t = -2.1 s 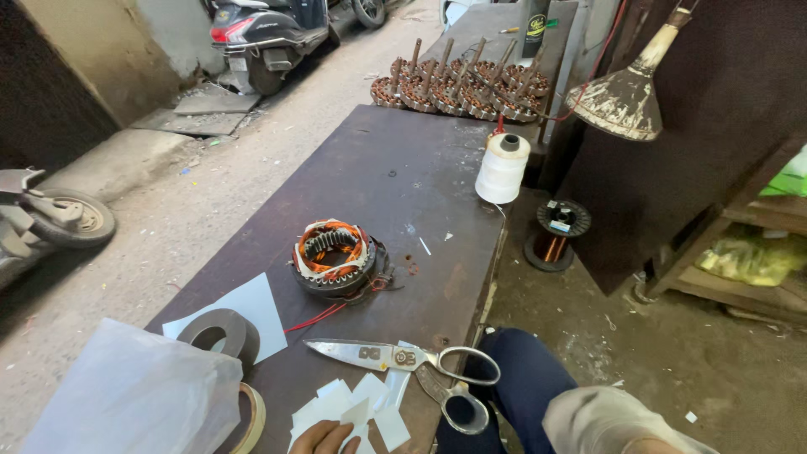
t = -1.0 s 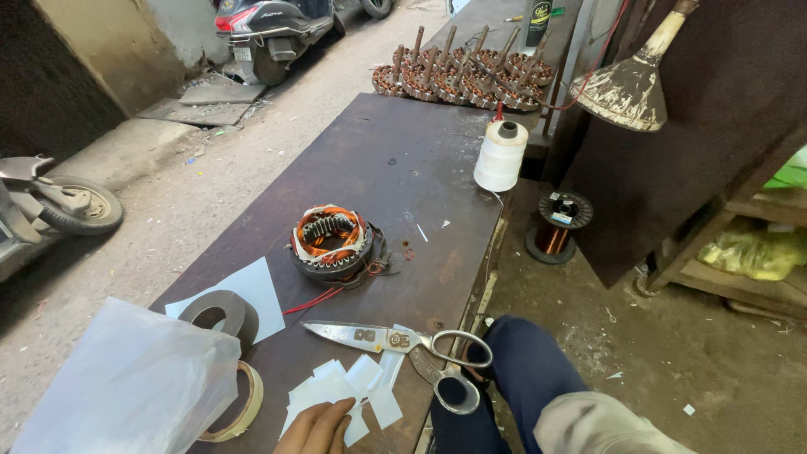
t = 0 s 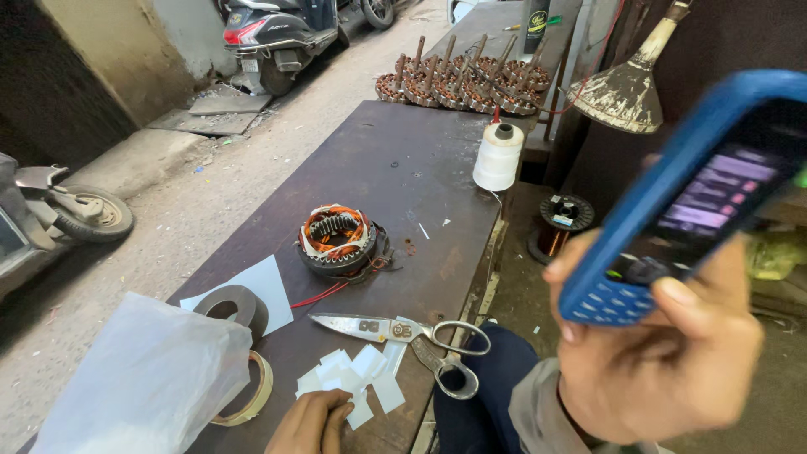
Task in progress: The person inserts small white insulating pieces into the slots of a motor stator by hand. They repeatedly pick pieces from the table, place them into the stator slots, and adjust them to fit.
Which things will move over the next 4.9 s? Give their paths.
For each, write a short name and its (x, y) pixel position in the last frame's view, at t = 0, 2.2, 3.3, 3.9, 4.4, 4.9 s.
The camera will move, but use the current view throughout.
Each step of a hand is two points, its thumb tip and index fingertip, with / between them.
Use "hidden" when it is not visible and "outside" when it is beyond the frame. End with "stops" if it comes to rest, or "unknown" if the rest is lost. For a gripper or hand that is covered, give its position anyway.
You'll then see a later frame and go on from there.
left hand: (345, 404)/(341, 399) (329, 395)/(331, 381) (344, 397)/(347, 374) (346, 398)/(346, 381) outside/(330, 442) unknown

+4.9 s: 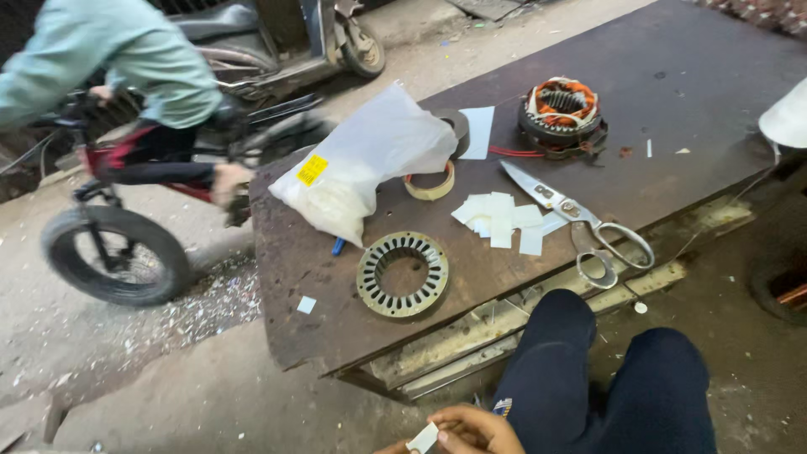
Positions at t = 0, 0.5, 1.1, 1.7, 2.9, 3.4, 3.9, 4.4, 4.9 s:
bare slotted metal stator ring: (402, 274) (402, 274) (402, 274) (407, 272) (485, 240) (489, 247) (485, 249) (479, 252) (476, 256)
small white insulating piece: (422, 439) (454, 431) (453, 449) (458, 305) (470, 299) (479, 299) (474, 296) (479, 301) (469, 298)
right hand: (440, 432)/(431, 419) (465, 419)/(458, 416) outside/(446, 438) (457, 326)/(458, 302) (464, 315)/(464, 303) (464, 312)/(468, 300) (466, 309)/(465, 299) (481, 315)/(507, 287) (472, 310)/(500, 301)

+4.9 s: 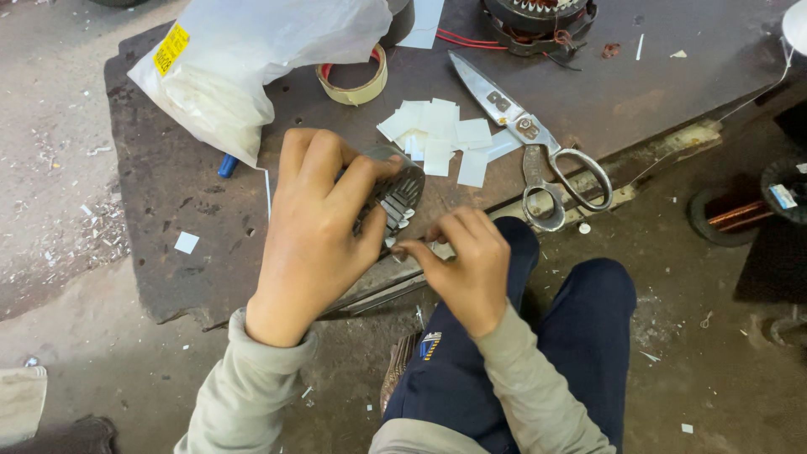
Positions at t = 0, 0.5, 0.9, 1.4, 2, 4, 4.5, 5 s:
bare slotted metal stator ring: (396, 195) (393, 197) (390, 216) (382, 219) stops
small white insulating piece: (473, 168) (473, 168) (472, 171) (460, 203) (517, 168) hidden hidden hidden
left hand: (372, 206)/(390, 166) (373, 209)/(386, 170) (415, 176)/(391, 163) (463, 187)/(462, 161) (499, 160)/(512, 127) (537, 102)/(532, 96) (542, 102)/(537, 98) (537, 112)/(531, 104)
right hand: (405, 245)/(436, 236) (429, 224)/(447, 213) (456, 188)/(478, 162) (468, 216)/(467, 204) (531, 185)/(546, 162) (537, 154)/(542, 136) unknown

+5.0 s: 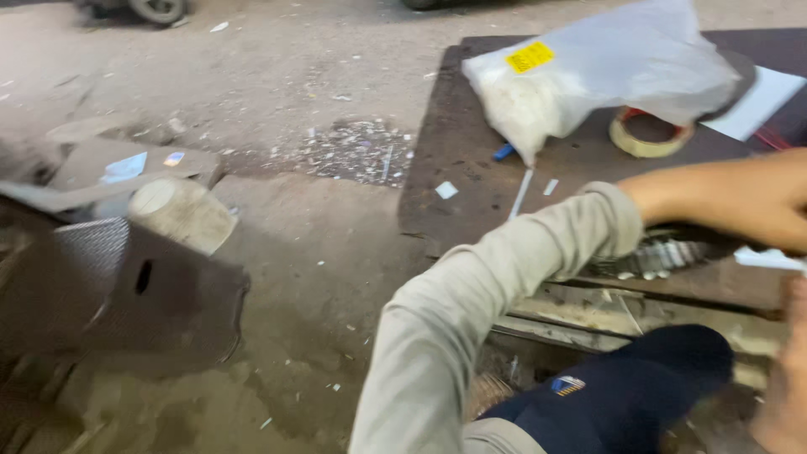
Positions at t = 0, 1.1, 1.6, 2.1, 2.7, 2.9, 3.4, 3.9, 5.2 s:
bare slotted metal stator ring: (662, 252) (639, 264) (636, 263) (644, 264) (641, 263) (640, 263) (638, 263) (639, 263) (656, 265)
left hand: outside (790, 247)/(786, 222) (793, 257)/(790, 231) (792, 256)/(789, 230) (793, 256)/(784, 230) (790, 254)/(783, 230) (770, 249)/(768, 231) (759, 250)/(758, 232) (748, 250)/(741, 232)

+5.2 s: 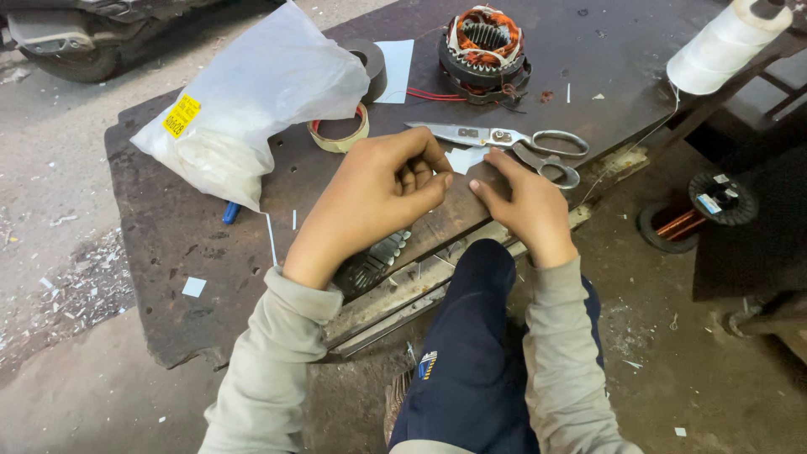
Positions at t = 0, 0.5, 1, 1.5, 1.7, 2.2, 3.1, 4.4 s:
bare slotted metal stator ring: (376, 257) (376, 257) (376, 257) (376, 257) (376, 257) (376, 257) (376, 257) (364, 276)
small white insulating piece: hidden hidden (468, 211) (503, 178) (506, 164) (501, 147) (495, 174) (405, 263)
left hand: (447, 185)/(437, 173) (448, 180)/(439, 166) (461, 214)/(466, 178) (490, 182)/(498, 150) (493, 162)/(500, 133) (489, 153)/(491, 129) (486, 166)/(495, 146) (442, 188)/(443, 172)
right hand: (473, 181)/(487, 151) (423, 213)/(445, 183) (470, 226)/(480, 214) (513, 200)/(522, 190) (518, 194)/(517, 183) (536, 167)/(524, 170) (493, 199)/(505, 180) (408, 271)/(412, 261)

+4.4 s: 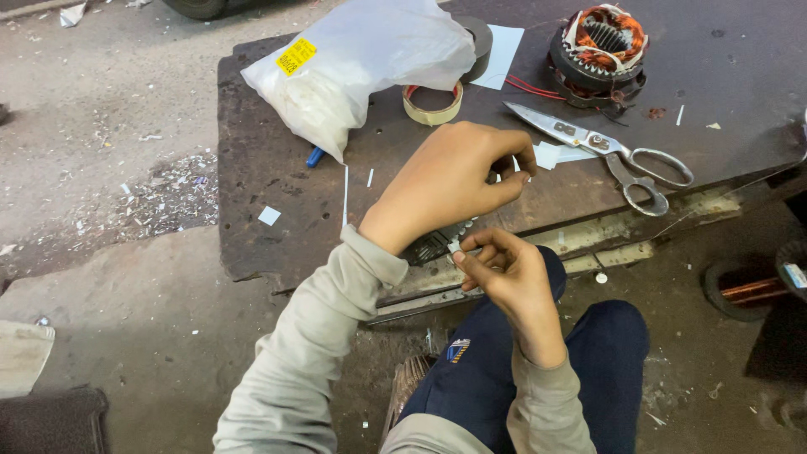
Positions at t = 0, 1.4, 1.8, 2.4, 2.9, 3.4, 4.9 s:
small white insulating piece: (455, 248) (442, 256) (446, 251) (505, 239) (545, 218) (498, 200) (472, 213)
left hand: (520, 181)/(525, 165) (516, 185)/(521, 169) (517, 180)/(521, 164) (524, 201)/(517, 183) (521, 214)/(517, 190) (476, 193)/(479, 178) (449, 207)/(461, 186)
right hand: (457, 257)/(463, 249) (444, 263)/(447, 251) (449, 262)/(453, 250) (509, 243)/(514, 225) (564, 233)/(566, 220) (516, 216)/(520, 202) (497, 222)/(504, 206)

